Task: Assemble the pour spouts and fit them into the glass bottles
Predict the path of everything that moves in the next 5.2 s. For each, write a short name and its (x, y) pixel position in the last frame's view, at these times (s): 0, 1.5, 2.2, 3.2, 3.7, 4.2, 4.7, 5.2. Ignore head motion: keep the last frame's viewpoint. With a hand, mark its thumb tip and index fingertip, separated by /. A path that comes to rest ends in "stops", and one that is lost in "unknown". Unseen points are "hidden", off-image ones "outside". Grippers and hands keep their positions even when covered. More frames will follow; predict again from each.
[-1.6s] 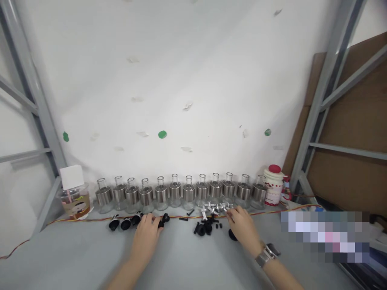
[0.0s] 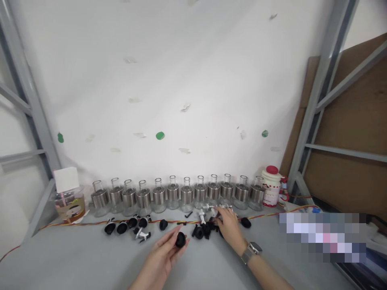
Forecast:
black rubber stopper: (180, 239) (188, 252) (189, 243) (186, 252) (189, 255) (192, 259) (190, 259) (197, 247)
silver pour spout: hidden (195, 253) (194, 245) hidden hidden (189, 242) (186, 247) (191, 250)
left hand: (178, 234)/(182, 228) (193, 257)/(191, 244) (186, 239)/(188, 234) (186, 248)/(187, 254) unknown
right hand: (220, 216)/(214, 208) (200, 255)/(193, 258) (197, 247)/(189, 246) (192, 248)/(186, 250) unknown

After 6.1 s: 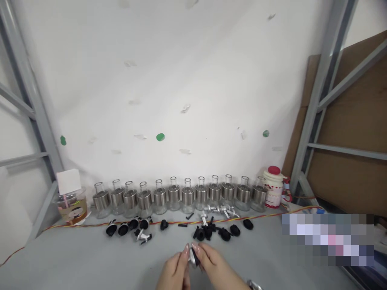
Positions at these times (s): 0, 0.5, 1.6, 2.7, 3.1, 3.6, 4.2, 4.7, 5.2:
black rubber stopper: (196, 256) (193, 250) (194, 227) (188, 252) (184, 258) (189, 269) (190, 270) (188, 265) (190, 268)
silver pour spout: (191, 255) (185, 248) (197, 238) (188, 241) (186, 244) (193, 255) (193, 255) (195, 259) (197, 261)
small black spout tip: hidden hidden hidden hidden hidden hidden (217, 229) (205, 240) (203, 252)
left hand: (189, 246)/(190, 270) (187, 242)/(189, 241) (192, 210)/(203, 214) (189, 235)/(193, 242) (188, 239)/(180, 227) (195, 248)/(186, 240) (195, 250)/(191, 245) (202, 260)/(199, 260) (200, 271)/(200, 259)
right hand: (194, 244)/(197, 261) (194, 257)/(197, 259) (202, 222)/(203, 253) (212, 226)/(212, 231) (228, 232)/(218, 228) (223, 229)/(220, 229) (219, 227)/(217, 229) (205, 239)/(208, 239) (204, 252)/(204, 239)

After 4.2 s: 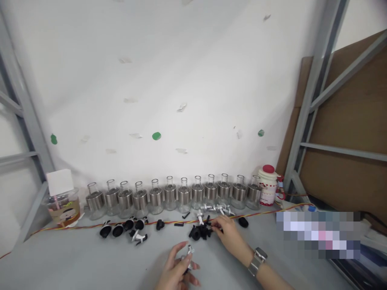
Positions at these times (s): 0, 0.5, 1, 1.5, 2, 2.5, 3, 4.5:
silver pour spout: (189, 255) (191, 259) (192, 260) (193, 260) (192, 262) (192, 263) (189, 257) (193, 267)
small black spout tip: (212, 228) (201, 239) (199, 251) (198, 252) (198, 254) (199, 255) (194, 248) hidden
black spout flap: hidden hidden hidden hidden (210, 228) (212, 227) (209, 233) (197, 264)
left hand: (190, 249)/(187, 244) (197, 260)/(194, 259) (196, 271)/(196, 258) (198, 266)/(197, 260) (200, 261)/(195, 263) (202, 262)/(196, 265) (196, 255)/(192, 258) (193, 266)/(196, 270)
right hand: (215, 226)/(212, 228) (201, 238)/(203, 238) (199, 251)/(199, 238) (199, 243)/(201, 242) (215, 231)/(211, 231) (216, 230)/(208, 224) (209, 225)/(206, 226) (203, 255)/(203, 258)

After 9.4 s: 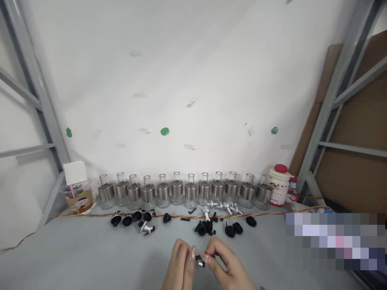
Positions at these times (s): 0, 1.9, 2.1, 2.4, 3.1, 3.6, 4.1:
silver pour spout: (199, 263) hidden hidden (183, 259) hidden hidden hidden
black spout flap: (200, 259) (205, 271) (194, 261) (185, 252) hidden hidden hidden
right hand: (206, 252)/(212, 263) (214, 276)/(210, 276) (211, 267)/(205, 261) (221, 244)/(212, 236) (213, 241)/(208, 233) (207, 252)/(201, 242) (230, 230)/(221, 224)

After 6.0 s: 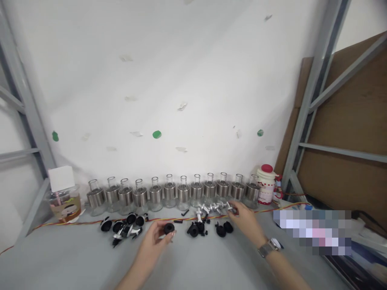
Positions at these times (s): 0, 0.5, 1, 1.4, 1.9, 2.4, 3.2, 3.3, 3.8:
black rubber stopper: (169, 229) (184, 244) (186, 246) (185, 245) (194, 253) (186, 239) (190, 249) (190, 250) (190, 246)
silver pour spout: (230, 208) (194, 242) (197, 242) (203, 256) (201, 259) (190, 248) (191, 259) (192, 259) (191, 256)
left hand: (173, 233)/(169, 227) (188, 253)/(188, 237) (192, 256)/(191, 244) (189, 256)/(189, 236) (195, 271)/(197, 240) (182, 250)/(185, 228) (187, 260)/(190, 238) (186, 260)/(191, 240) (187, 256)/(190, 235)
right hand: (228, 211)/(226, 204) (195, 240)/(189, 241) (201, 230)/(194, 232) (196, 231)/(195, 244) (197, 234)/(193, 246) (193, 265)/(185, 251) (185, 267)/(195, 283) (185, 267)/(195, 284) (188, 264)/(192, 277)

